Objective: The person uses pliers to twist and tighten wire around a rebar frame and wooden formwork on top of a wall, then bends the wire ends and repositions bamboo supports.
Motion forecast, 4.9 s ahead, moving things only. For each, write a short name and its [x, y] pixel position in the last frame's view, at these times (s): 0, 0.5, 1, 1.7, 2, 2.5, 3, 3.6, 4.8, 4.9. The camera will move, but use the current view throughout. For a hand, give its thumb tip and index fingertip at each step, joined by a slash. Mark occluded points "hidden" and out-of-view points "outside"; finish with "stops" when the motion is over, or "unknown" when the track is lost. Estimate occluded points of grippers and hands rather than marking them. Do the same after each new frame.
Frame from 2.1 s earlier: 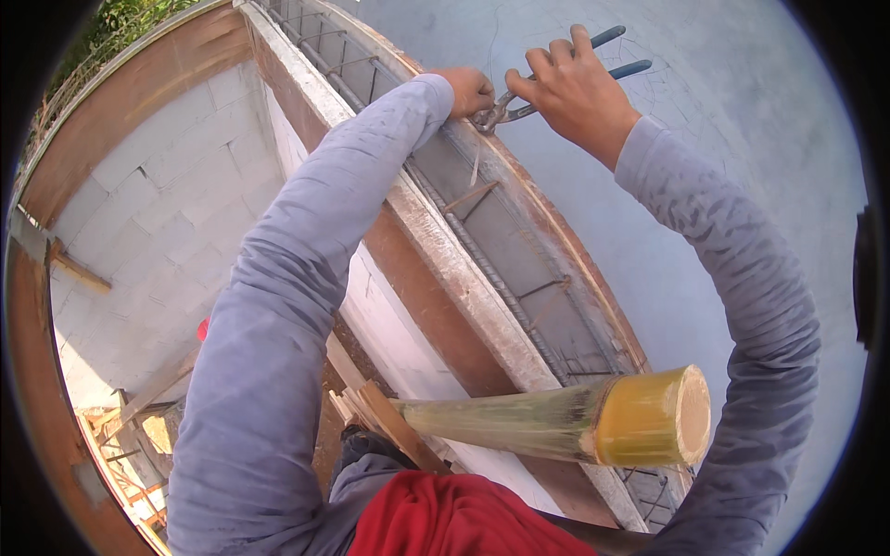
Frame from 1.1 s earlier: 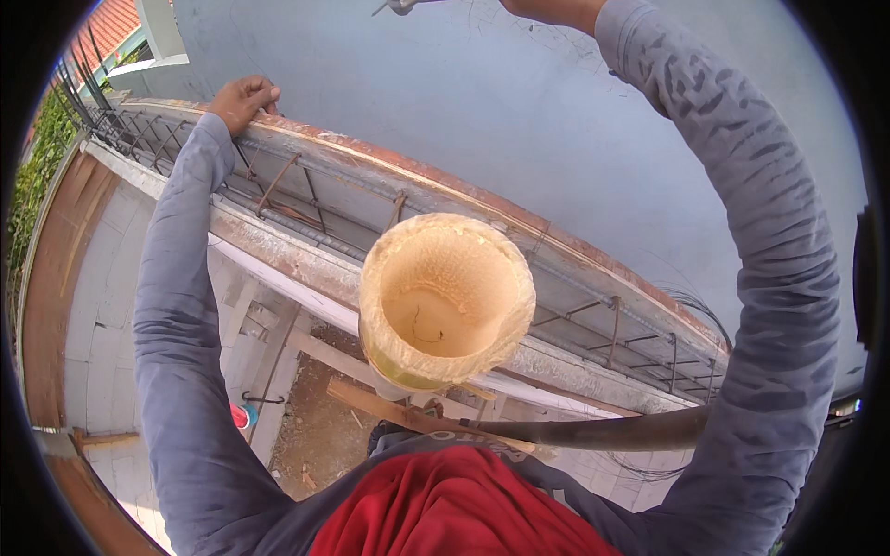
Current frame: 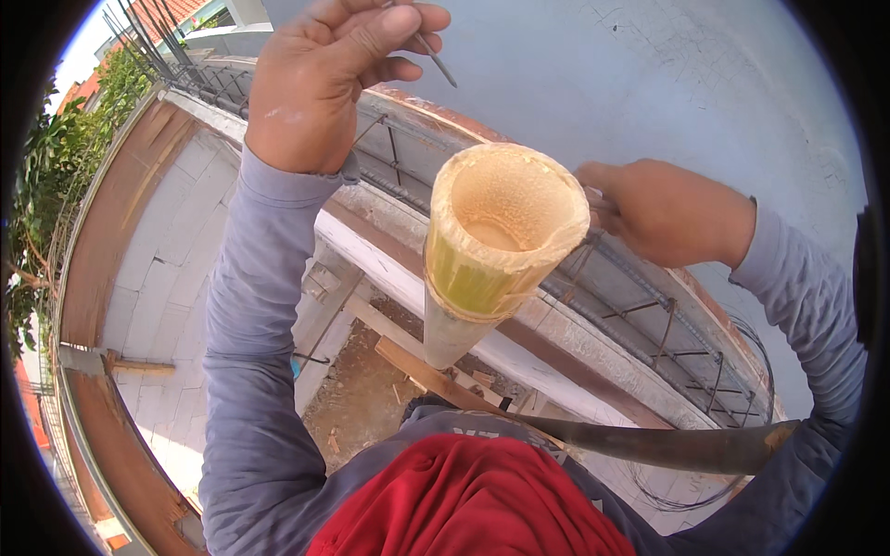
blue-handled pincer pliers: [598, 206] [649, 353] [631, 301] [631, 298] [632, 299] [600, 360] stops
steel nail: [432, 56] [417, 212] [536, 272] [541, 274] [536, 279] hidden hidden hidden hidden hidden
left hand: [404, 38]/[416, 23] [376, 192]/[384, 177] [540, 253]/[542, 243] [543, 262]/[533, 252] [538, 289]/[528, 272] [519, 299]/[561, 275] [534, 288]/[574, 250] [353, 85]/[340, 78] [272, 164]/[264, 156] [316, 187]/[308, 184]
right hand: [599, 215]/[601, 196] [611, 263]/[640, 266] [598, 325]/[638, 259] [599, 325]/[632, 249] [615, 308]/[661, 269] [606, 158]/[671, 140] outside [372, 70]/[364, 62] [397, 99]/[396, 103] [397, 99]/[395, 104]

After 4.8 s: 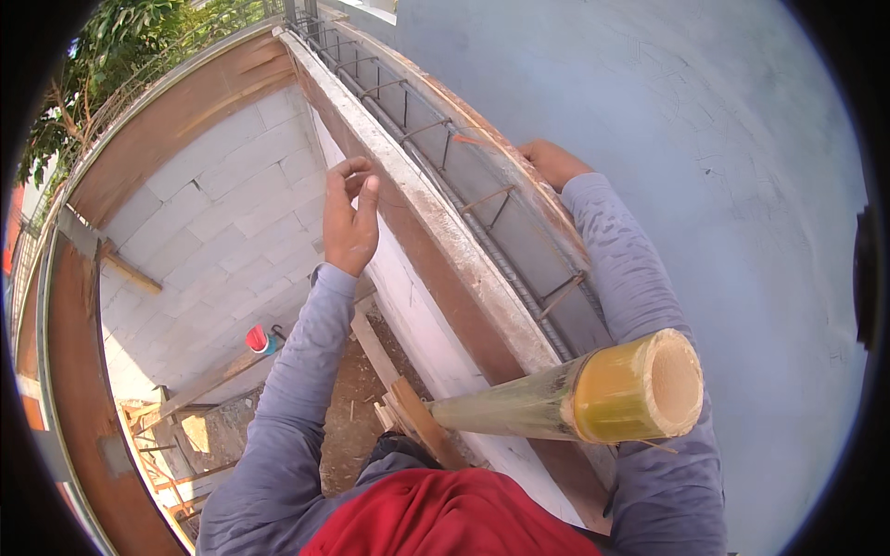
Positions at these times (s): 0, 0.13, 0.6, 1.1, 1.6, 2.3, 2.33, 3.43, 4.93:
thin tie wire strand: hidden hidden hidden hidden hidden hidden hidden [539, 55] [406, 177]
left hand: [393, 167]/[386, 153] [423, 212]/[414, 203] [420, 206]/[417, 230] [406, 201]/[382, 230] [418, 185]/[387, 194] [409, 151]/[419, 169] [402, 157]/[416, 171] [418, 206]/[418, 233] [400, 187]/[392, 204]
right hand: [525, 164]/[519, 165] [525, 163]/[518, 165] [531, 168]/[522, 167] [530, 137]/[527, 137] [465, 96]/[486, 95] [415, 82]/[384, 44] [437, 84]/[416, 54] [525, 92]/[512, 99] [417, 184]/[421, 175]

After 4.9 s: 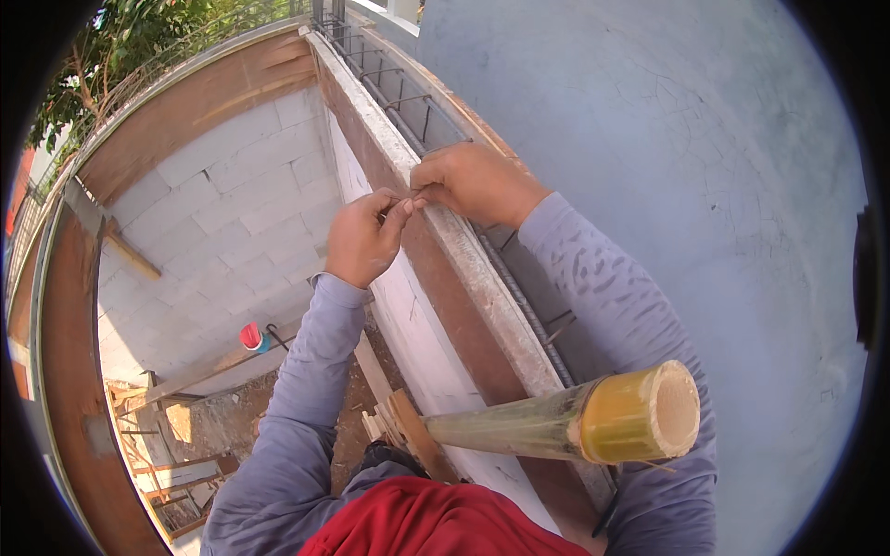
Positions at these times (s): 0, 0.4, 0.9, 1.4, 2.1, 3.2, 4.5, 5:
blue-handled pincer pliers: [606, 514] [606, 514] [606, 514] [624, 503] [754, 323] [348, 239] [335, 231] [333, 239]
left hand: [408, 204]/[398, 220] [391, 209]/[402, 222] [419, 184]/[407, 180] [410, 216]/[412, 202] [421, 201]/[415, 225] [297, 246]/[324, 259] [318, 201]/[298, 230] [322, 210]/[310, 250]
right hand: [426, 202]/[430, 193] [436, 197]/[445, 190] [433, 227]/[438, 218] [649, 451]/[700, 457] [731, 325]/[741, 317] [371, 218]/[361, 240] [367, 216]/[359, 243] [361, 224]/[358, 244]

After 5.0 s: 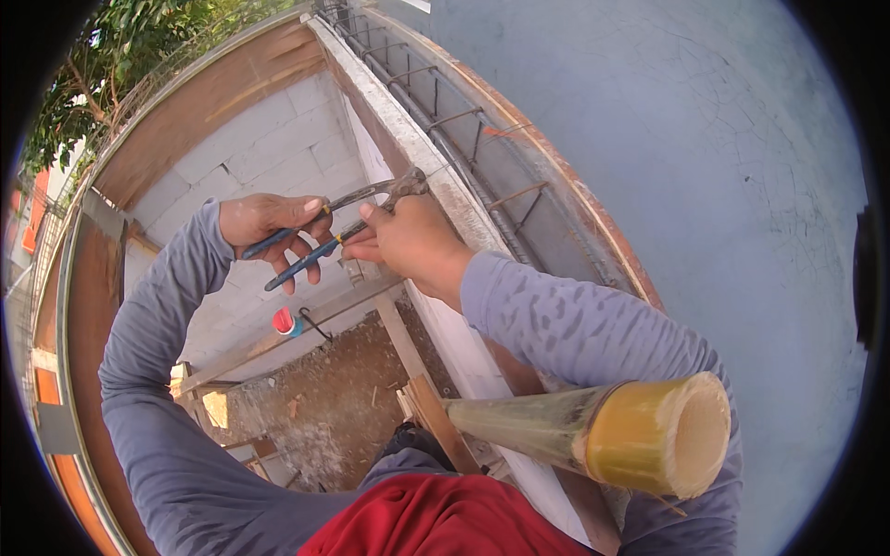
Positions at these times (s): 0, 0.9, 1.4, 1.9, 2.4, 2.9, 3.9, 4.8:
blue-handled pincer pliers: [341, 222] [382, 233] [365, 250] [355, 231] [358, 254] [367, 249] stops
left hand: [320, 194]/[312, 236] [370, 257]/[346, 259] [370, 288]/[361, 292] [325, 256]/[315, 249] [348, 290]/[350, 292] [358, 278]/[349, 263] [352, 273]/[344, 260] [356, 271]/[351, 263]
right hand: [363, 205]/[363, 226] [353, 247]/[397, 262] [367, 235]/[372, 251] [345, 245]/[391, 281] [358, 234]/[364, 251] [486, 96]/[496, 103] [514, 132]/[515, 122] [497, 156]/[512, 141]

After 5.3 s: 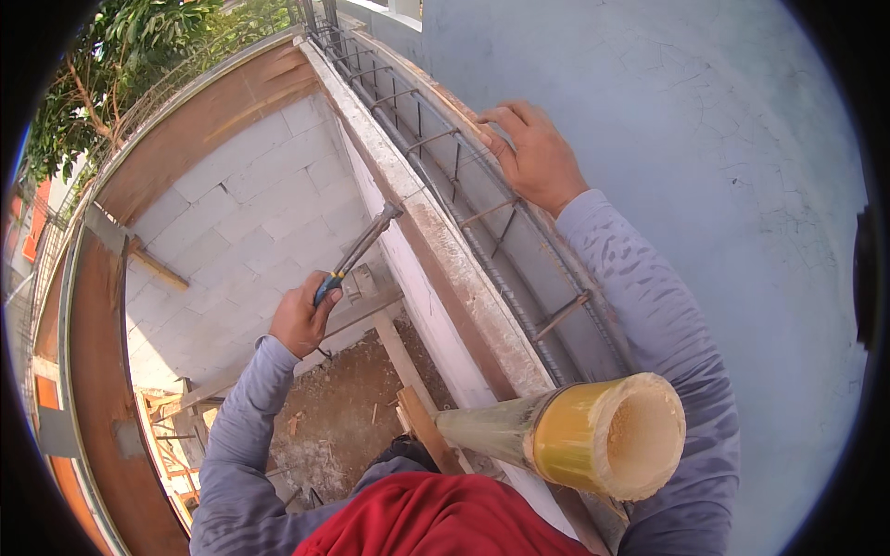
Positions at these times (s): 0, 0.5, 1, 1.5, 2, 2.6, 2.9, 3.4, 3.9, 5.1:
blue-handled pincer pliers: [345, 268] [321, 245] [316, 242] [319, 276] [307, 236] [327, 278] [325, 249] [370, 268] [417, 50] [597, 208]
left hand: [337, 291]/[330, 287] [312, 271]/[289, 254] [300, 270]/[276, 237] [315, 287]/[323, 311] [290, 246]/[269, 241] [313, 285]/[331, 308] [299, 276]/[294, 267] [356, 299]/[364, 283] [424, 155]/[420, 125] [462, 174]/[450, 164]
right hand: [480, 140]/[488, 132] [498, 139]/[498, 137] [385, 250]/[371, 191] [340, 252]/[339, 245] [354, 229]/[353, 191] [366, 243]/[362, 235] [410, 187]/[394, 152] [451, 186]/[453, 157] [400, 79]/[400, 36] [582, 201]/[594, 223]

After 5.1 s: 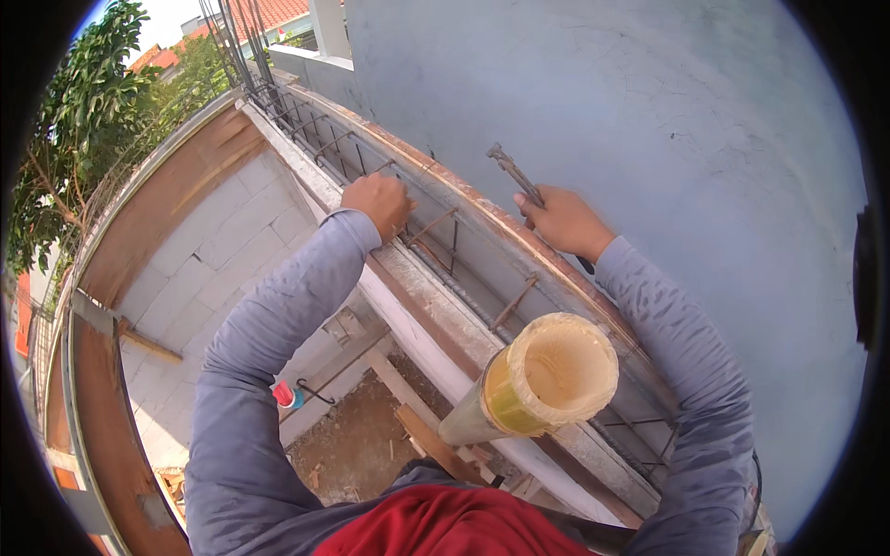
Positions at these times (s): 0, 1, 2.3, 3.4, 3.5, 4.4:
blue-handled pincer pliers: [535, 199] [482, 190] hidden hidden hidden [698, 492]
coil of dark wire: [756, 480] [756, 480] [756, 480] [756, 480] [756, 480] [774, 514]
left hand: [407, 199]/[396, 193] [370, 188]/[359, 205] [405, 139]/[407, 105] [466, 479]/[643, 318] [435, 465]/[615, 303] [398, 215]/[435, 313]
right hand: [518, 196]/[537, 213] [475, 207]/[499, 199] unknown

